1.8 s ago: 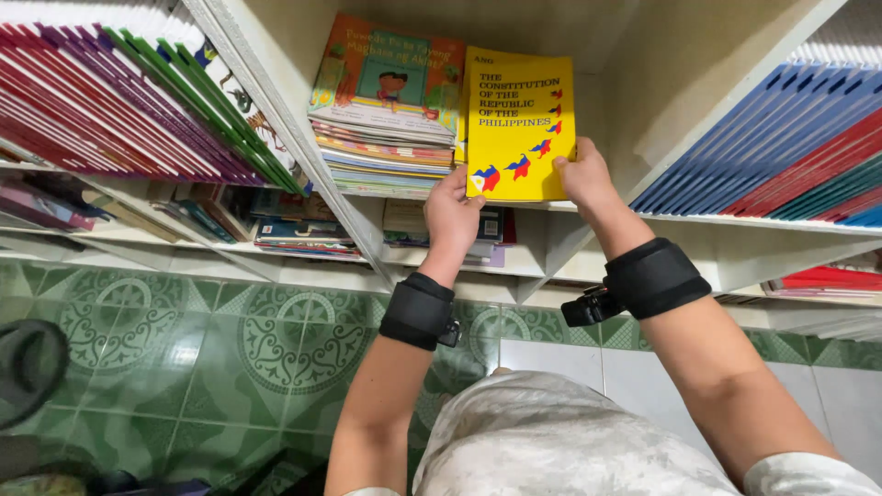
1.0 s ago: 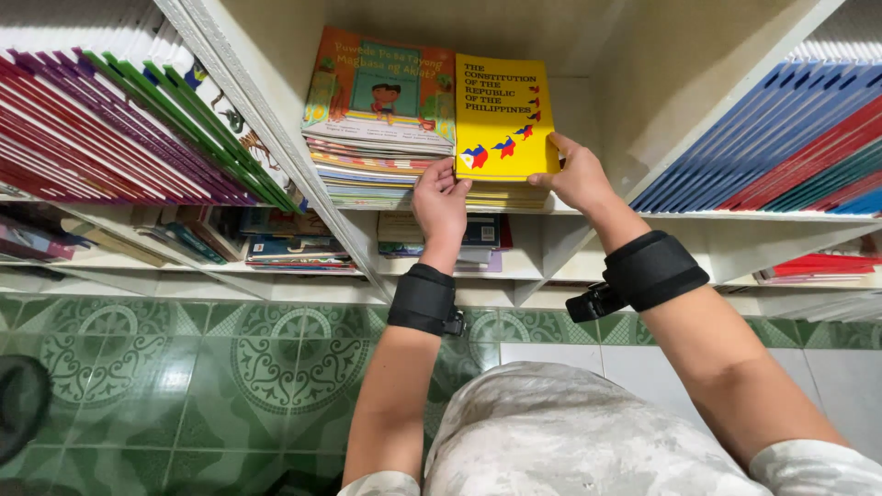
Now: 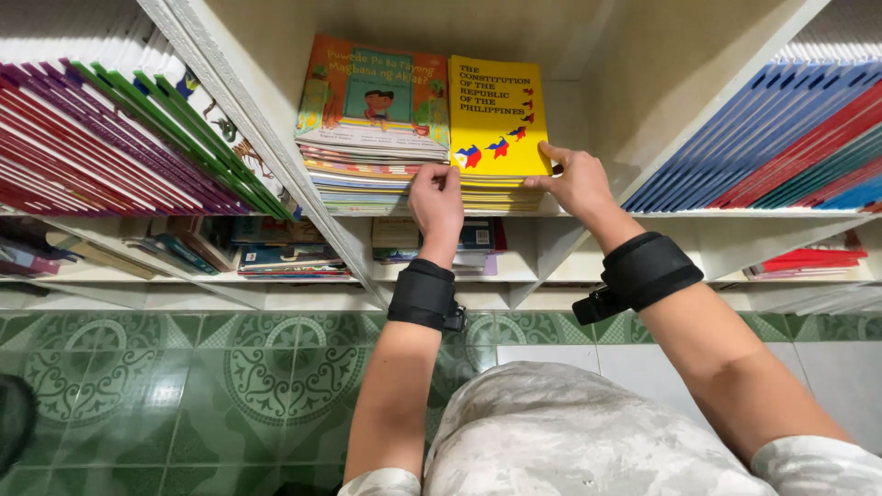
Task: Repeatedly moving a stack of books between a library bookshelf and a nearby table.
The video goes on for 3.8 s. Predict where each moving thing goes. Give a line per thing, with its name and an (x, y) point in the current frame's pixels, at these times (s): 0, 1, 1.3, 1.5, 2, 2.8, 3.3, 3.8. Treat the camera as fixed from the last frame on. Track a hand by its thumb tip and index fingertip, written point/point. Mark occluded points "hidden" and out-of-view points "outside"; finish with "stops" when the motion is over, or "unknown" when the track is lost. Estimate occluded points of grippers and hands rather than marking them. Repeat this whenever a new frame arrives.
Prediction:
left hand: (455, 167)/(448, 173) (429, 190)/(419, 178) (395, 210)/(379, 199) (367, 237)/(351, 228) (352, 348)/(327, 342) outside outside outside
right hand: (524, 186)/(546, 143) (476, 193)/(476, 144) (436, 213)/(425, 164) (413, 238)/(396, 195) (391, 328)/(351, 300) outside outside outside

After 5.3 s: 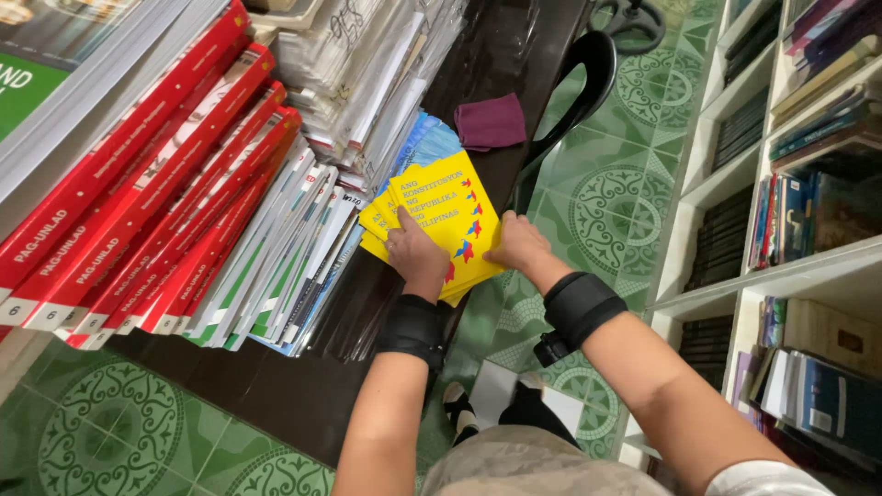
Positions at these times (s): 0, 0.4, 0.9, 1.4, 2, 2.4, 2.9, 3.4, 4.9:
yellow Filipino Konstitusyon booklets: (448, 216) (448, 216) (470, 201) (451, 205) (467, 177) (549, 101) (703, 88) (801, 97) outside
left hand: (437, 246)/(396, 207) (443, 234)/(397, 212) (444, 222)/(432, 204) (428, 243)/(418, 227) (451, 234)/(440, 215) (530, 173)/(522, 153) (664, 148)/(658, 133) (745, 139)/(746, 127) outside
right hand: (484, 260)/(506, 223) (489, 259)/(504, 223) (507, 242)/(512, 202) (496, 215)/(490, 188) (519, 210)/(512, 184) (614, 159)/(614, 141) (763, 158)/(767, 142) (849, 172)/(860, 157) outside

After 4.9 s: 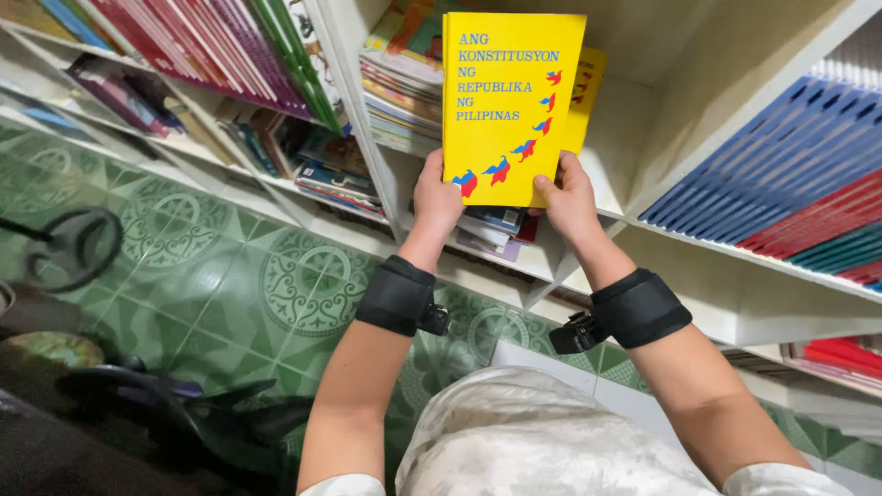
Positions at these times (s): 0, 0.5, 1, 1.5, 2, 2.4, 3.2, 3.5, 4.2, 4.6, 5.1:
yellow Filipino Konstitusyon booklets: (510, 110) (549, 101) (541, 90) (544, 83) (545, 76) (544, 75) (543, 72) (548, 75) (552, 80) (560, 66) (552, 75)
left hand: (463, 170)/(454, 150) (489, 129)/(491, 108) (504, 125)/(482, 95) (500, 126)/(484, 101) (497, 118)/(487, 100) (498, 117)/(488, 101) (490, 120)/(484, 102) (488, 116)/(485, 100) stops
right hand: (538, 176)/(541, 153) (571, 147)/(576, 140) (560, 131)/(600, 98) (546, 156)/(574, 112) (550, 149)/(577, 104) (553, 146)/(576, 99) (558, 133)/(568, 95) (569, 132)/(573, 103) (577, 125)/(591, 116) (594, 115)/(603, 100) (577, 122)/(586, 116)

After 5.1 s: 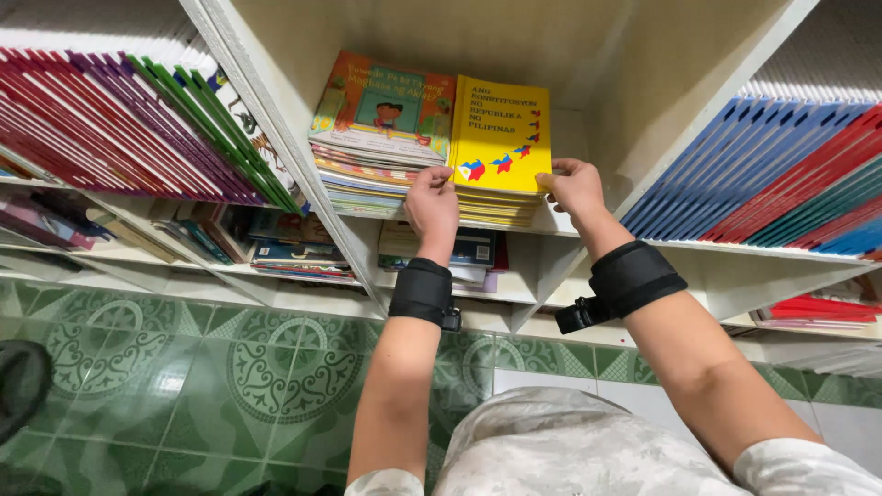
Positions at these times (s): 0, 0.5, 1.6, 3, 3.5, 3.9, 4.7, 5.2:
yellow Filipino Konstitusyon booklets: (503, 134) (498, 130) (504, 160) stops
left hand: (450, 183)/(447, 174) (458, 180)/(449, 170) (391, 197)/(385, 187) (396, 468)/(379, 470) outside outside outside outside
right hand: (539, 175)/(545, 166) (535, 167)/(540, 157) (453, 177)/(448, 148) (409, 433)/(380, 423) outside outside outside outside

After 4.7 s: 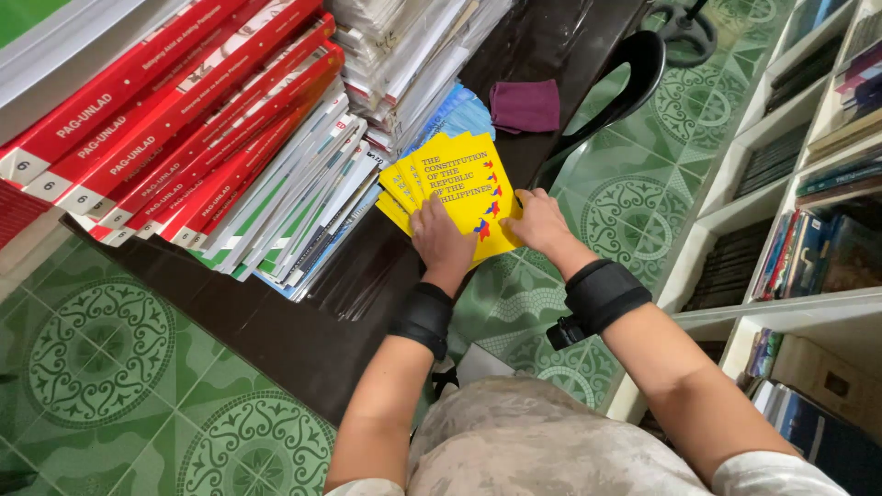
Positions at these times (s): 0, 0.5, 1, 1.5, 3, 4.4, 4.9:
yellow English Constitution booklets: (462, 193) (475, 199) (478, 201) (477, 198) (495, 186) (820, 121) outside
left hand: (475, 235)/(433, 194) (479, 247)/(433, 193) (478, 243)/(454, 190) (466, 210)/(441, 181) (458, 216)/(454, 198) (761, 162)/(758, 150) (867, 166)/(869, 150)
right hand: (502, 223)/(520, 189) (507, 241)/(524, 201) (509, 245)/(527, 207) (508, 245)/(529, 205) (521, 217)/(521, 199) (849, 200)/(852, 180) outside

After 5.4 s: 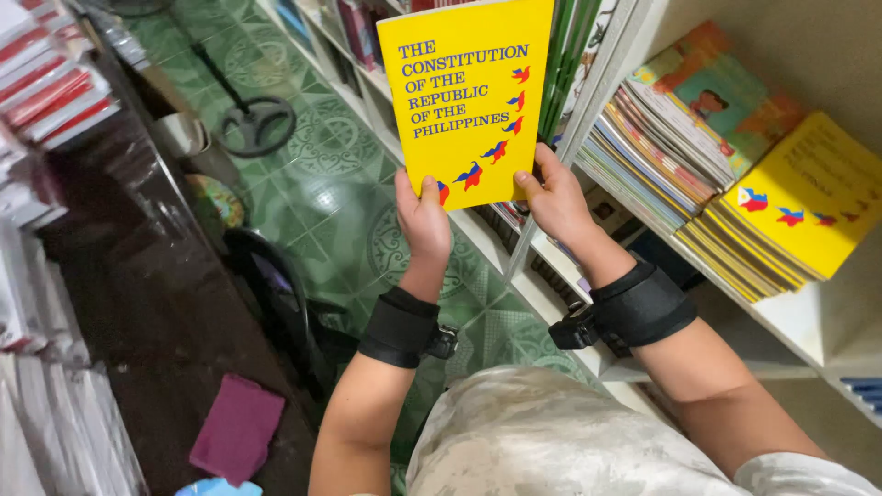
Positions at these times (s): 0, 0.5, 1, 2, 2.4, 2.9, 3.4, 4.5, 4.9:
yellow English Constitution booklets: (466, 103) (549, 91) (705, 174) outside (875, 229) (881, 226) (878, 222) (842, 210) (842, 210)
left hand: (427, 177)/(425, 161) (491, 139)/(496, 126) (621, 193)/(624, 187) (761, 241)/(796, 199) (762, 226)/(788, 199) (750, 228)/(779, 206) (754, 224)/(775, 209) (724, 222)/(744, 200) (655, 179)/(668, 163)
right hand: (518, 173)/(514, 154) (561, 178)/(575, 158) (680, 259)/(701, 252) (873, 317)/outside (873, 306)/outside (811, 305)/outside (809, 304)/outside (758, 241)/(820, 225) (671, 183)/(712, 160)

